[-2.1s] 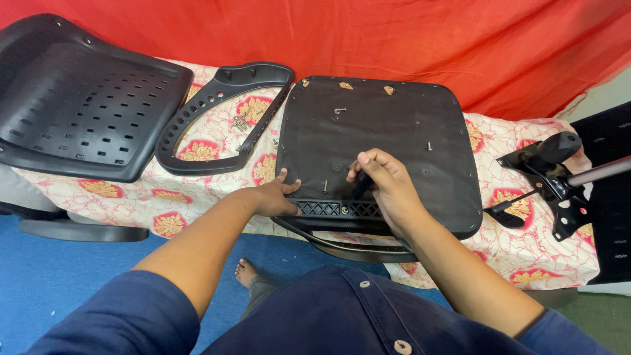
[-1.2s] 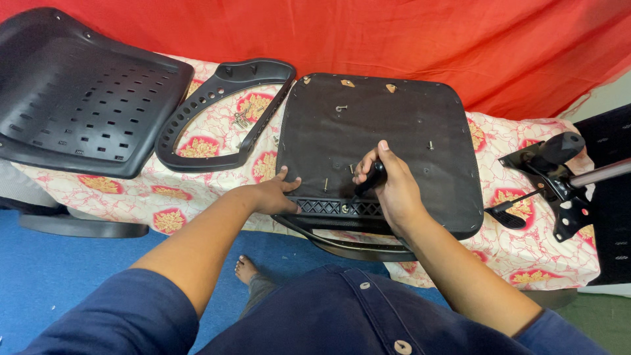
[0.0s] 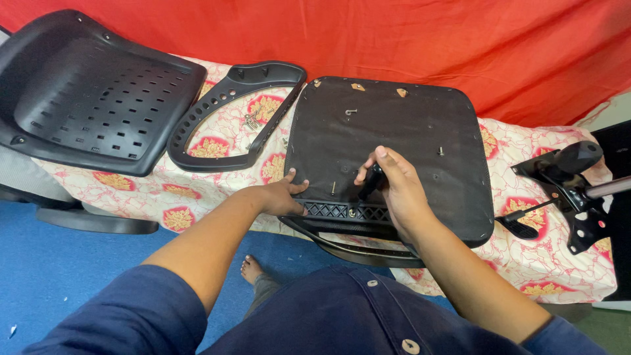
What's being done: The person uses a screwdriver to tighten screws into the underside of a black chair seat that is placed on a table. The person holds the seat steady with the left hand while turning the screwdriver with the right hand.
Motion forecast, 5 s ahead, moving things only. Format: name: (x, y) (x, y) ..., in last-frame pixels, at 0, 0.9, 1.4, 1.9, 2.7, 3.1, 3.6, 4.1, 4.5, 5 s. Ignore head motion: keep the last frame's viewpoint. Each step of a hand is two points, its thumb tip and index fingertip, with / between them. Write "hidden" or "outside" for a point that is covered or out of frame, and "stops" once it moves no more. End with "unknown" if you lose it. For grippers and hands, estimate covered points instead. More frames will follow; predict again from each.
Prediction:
right hand: (382, 148)/(369, 167) (383, 147)/(371, 177) (369, 155)/(364, 171) (382, 152)/(376, 166) (375, 156)/(368, 177) (367, 159)/(365, 169) (386, 145)/(371, 167) (373, 153)/(364, 178) (380, 151)/(374, 170) (367, 157)/(364, 173)

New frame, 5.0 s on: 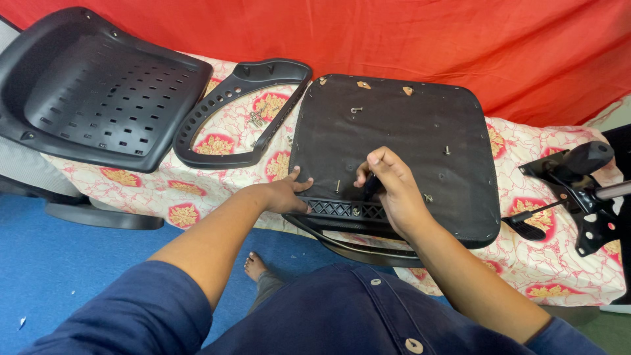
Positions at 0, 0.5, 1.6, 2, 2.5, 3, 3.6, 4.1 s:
right hand: (373, 155)/(369, 171) (389, 150)/(379, 170) (384, 147)/(366, 174) (386, 150)/(375, 166) (387, 145)/(373, 174) (394, 136)/(378, 161) (366, 157)/(372, 168) (370, 149)/(359, 181)

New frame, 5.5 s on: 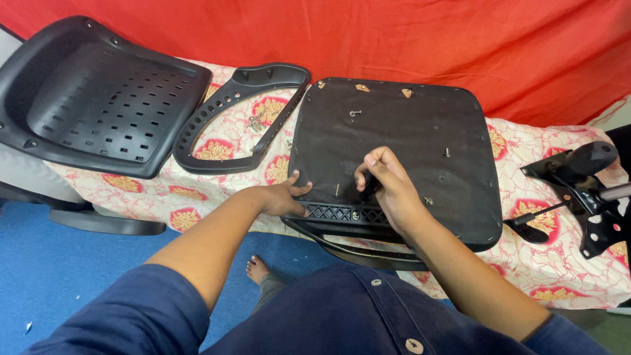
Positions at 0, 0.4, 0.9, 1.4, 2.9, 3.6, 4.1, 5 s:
right hand: (371, 155)/(369, 166) (370, 157)/(366, 170) (392, 152)/(376, 171) (371, 163)/(361, 179) (382, 157)/(380, 170) (367, 169)/(362, 164) (380, 160)/(368, 177) (373, 155)/(357, 167)

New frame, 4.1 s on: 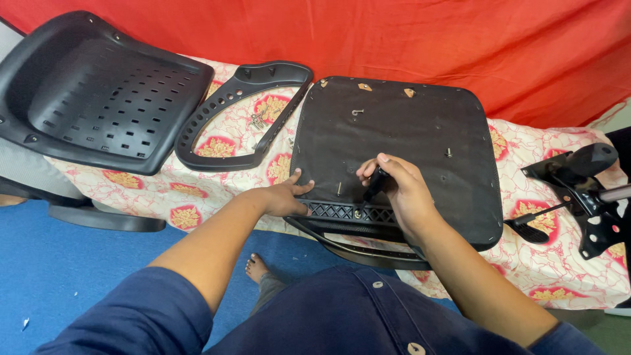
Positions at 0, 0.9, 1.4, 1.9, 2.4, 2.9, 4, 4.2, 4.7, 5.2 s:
right hand: (383, 159)/(371, 176) (376, 155)/(360, 166) (375, 154)/(370, 169) (366, 161)/(360, 179) (379, 157)/(379, 169) (389, 147)/(381, 178) (390, 153)/(384, 164) (395, 151)/(389, 165) (383, 158)/(378, 167) (396, 151)/(385, 177)

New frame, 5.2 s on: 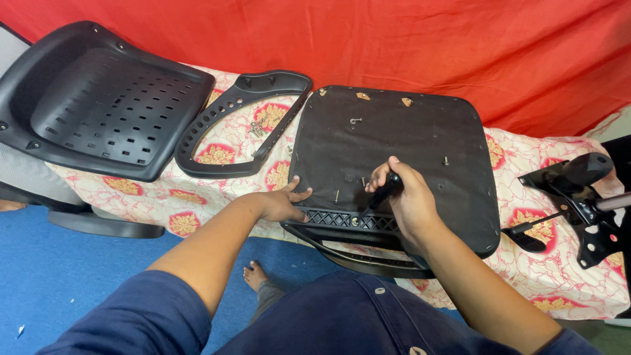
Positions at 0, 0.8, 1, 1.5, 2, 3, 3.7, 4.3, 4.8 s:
black-handled screwdriver: (385, 190) (382, 189) (383, 189) (385, 191) (387, 192) (403, 192) (398, 182) (382, 185) (395, 188)
right hand: (394, 157)/(383, 183) (395, 154)/(385, 171) (399, 154)/(381, 177) (398, 158)/(394, 170) (401, 158)/(389, 180) (415, 155)/(403, 178) (426, 147)/(400, 175) (389, 156)/(385, 172) (414, 152)/(392, 180)

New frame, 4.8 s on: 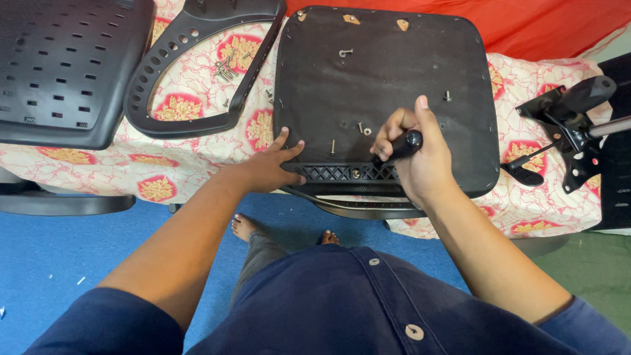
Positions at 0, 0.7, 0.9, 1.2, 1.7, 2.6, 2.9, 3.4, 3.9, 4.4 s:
black-handled screwdriver: (399, 148) (402, 140) (398, 141) (389, 142) (382, 149) (377, 159) (375, 157) (382, 155) (377, 153) (372, 151)
right hand: (424, 101)/(396, 138) (420, 96)/(403, 129) (413, 98)/(404, 108) (397, 100)/(394, 113) (385, 115)/(368, 141) (371, 126)/(366, 142) (375, 117)/(365, 151) (379, 116)/(380, 134) (380, 114)/(367, 141) (376, 117)/(355, 131)

